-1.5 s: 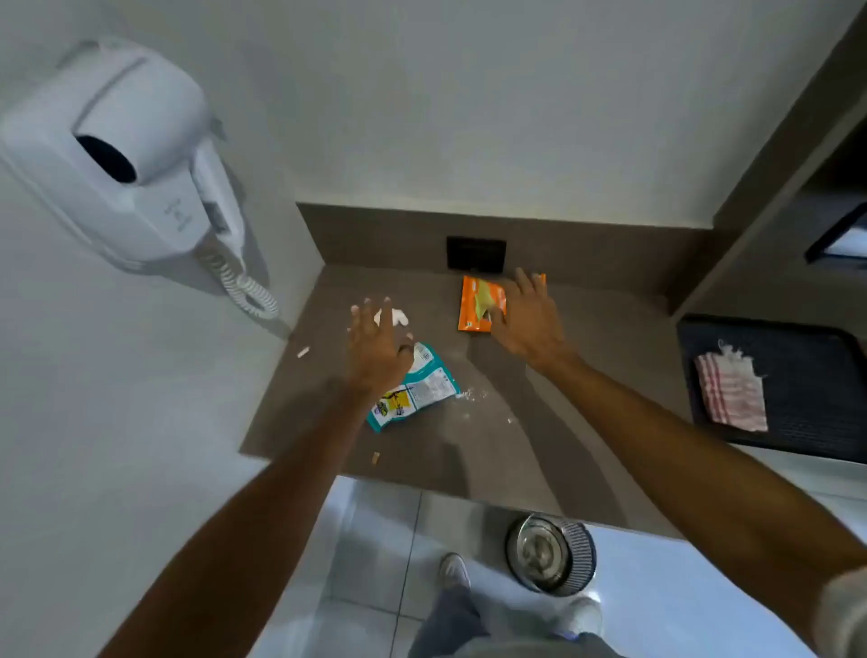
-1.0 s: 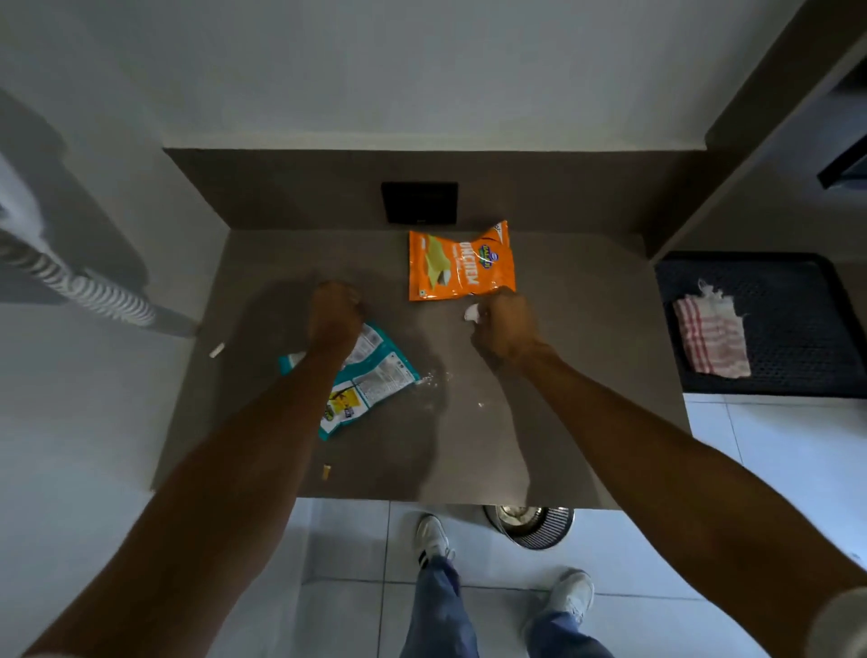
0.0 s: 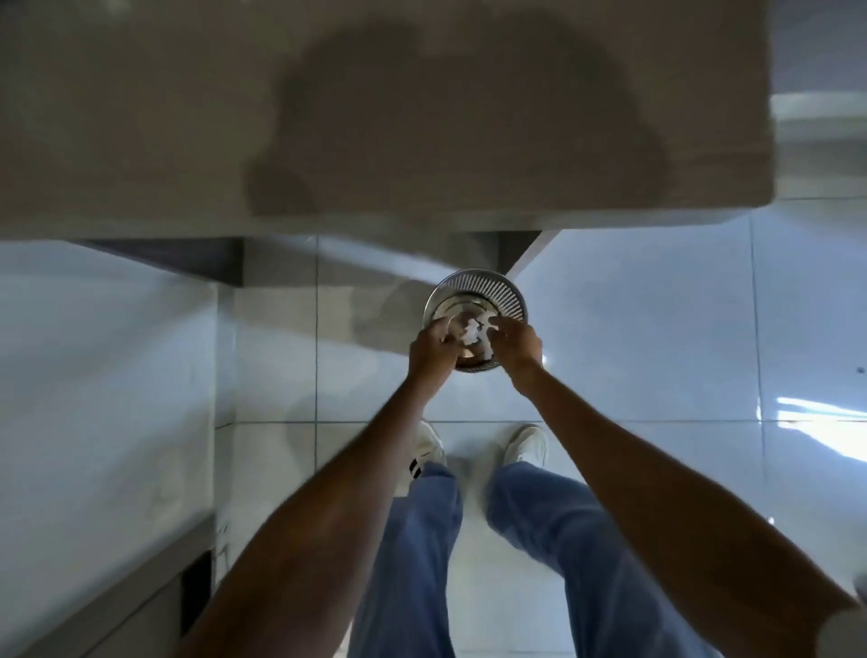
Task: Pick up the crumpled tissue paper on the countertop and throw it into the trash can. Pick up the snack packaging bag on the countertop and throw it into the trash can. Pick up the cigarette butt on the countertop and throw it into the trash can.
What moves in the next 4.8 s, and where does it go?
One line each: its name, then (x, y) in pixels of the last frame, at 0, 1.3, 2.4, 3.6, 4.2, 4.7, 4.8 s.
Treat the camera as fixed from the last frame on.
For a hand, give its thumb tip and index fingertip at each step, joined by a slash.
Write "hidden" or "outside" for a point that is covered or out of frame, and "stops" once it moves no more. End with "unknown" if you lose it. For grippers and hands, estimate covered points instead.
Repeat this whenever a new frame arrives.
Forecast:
crumpled white tissue: (470, 332) (264, 423) hidden hidden hidden hidden hidden
crumpled white tissue: (486, 330) (370, 451) hidden hidden hidden hidden hidden
orange snack bag: hidden outside (470, 317) (473, 332) stops
teal snack bag: hidden outside (450, 316) (447, 326) stops

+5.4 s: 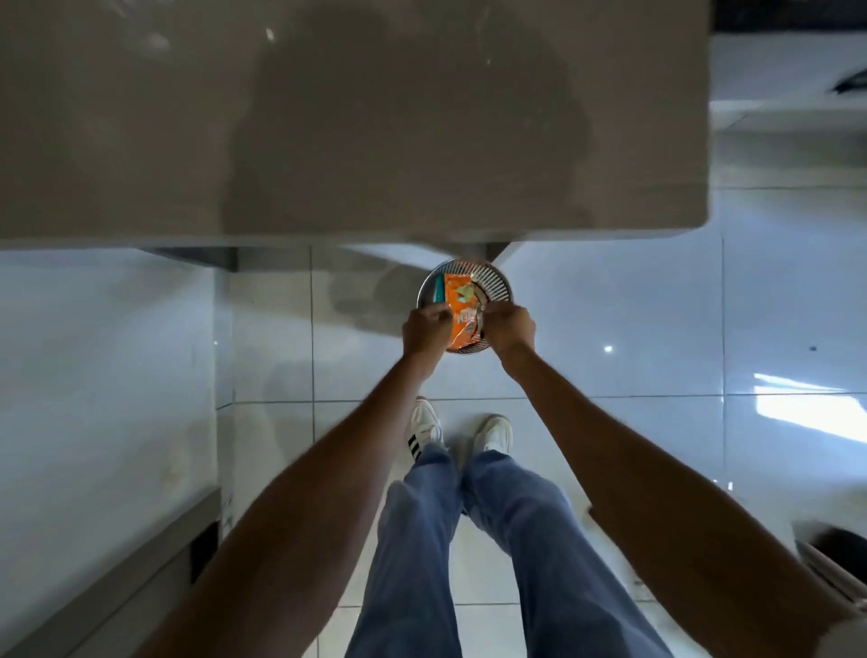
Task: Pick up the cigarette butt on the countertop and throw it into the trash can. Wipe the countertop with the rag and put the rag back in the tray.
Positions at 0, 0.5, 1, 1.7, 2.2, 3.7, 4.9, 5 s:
red and white checked rag: outside outside outside (595, 70) (595, 70) outside (300, 251) (427, 155)
round metal trash can: (465, 307) (465, 307) (465, 307) (465, 307) (464, 309) (278, 318) (259, 383) (326, 361)
left hand: (447, 318)/(454, 314) outside outside (424, 295)/(393, 230) (440, 329)/(399, 315) (224, 345)/(219, 309) (204, 459)/(226, 397) (273, 434)/(261, 381)
right hand: (494, 315)/(484, 312) outside outside (475, 134)/(496, 9) (474, 318)/(488, 290) outside (154, 210)/(190, 221) (394, 83)/(348, 90)

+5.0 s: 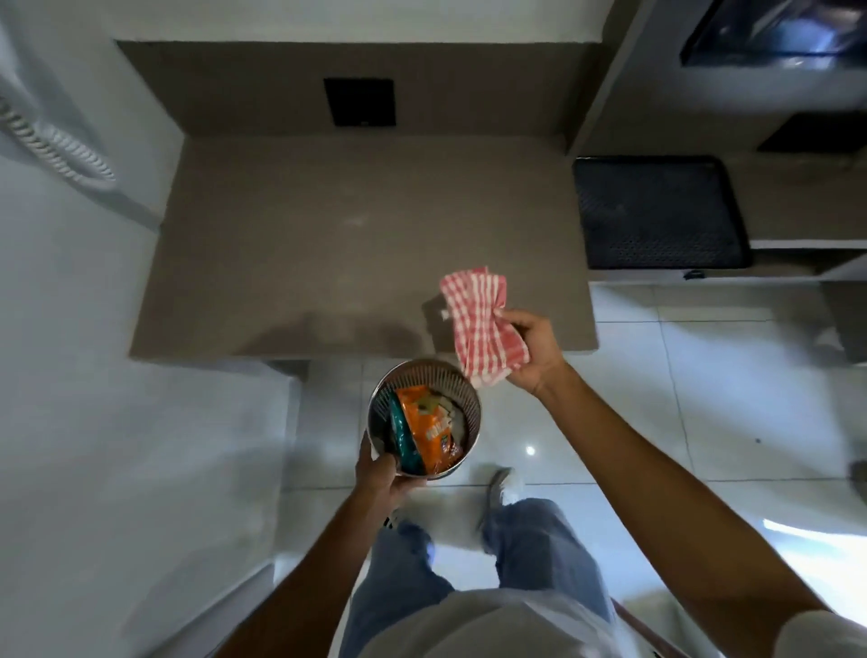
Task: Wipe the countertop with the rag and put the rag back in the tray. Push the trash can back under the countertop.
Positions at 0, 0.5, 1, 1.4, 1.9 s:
red and white checked rag: (482, 324) (587, 191) (590, 204) (590, 204) hidden
round metal trash can: (424, 418) (489, 418) (484, 405) (466, 423) (470, 397)
left hand: (407, 448)/(394, 426) (478, 449)/(466, 424) (472, 436)/(464, 406) (450, 455)/(443, 426) (457, 403)/(452, 392)
right hand: (487, 317)/(468, 313) (612, 200)/(603, 185) (605, 228)/(596, 223) (503, 418)/(513, 404) (491, 396)/(501, 395)

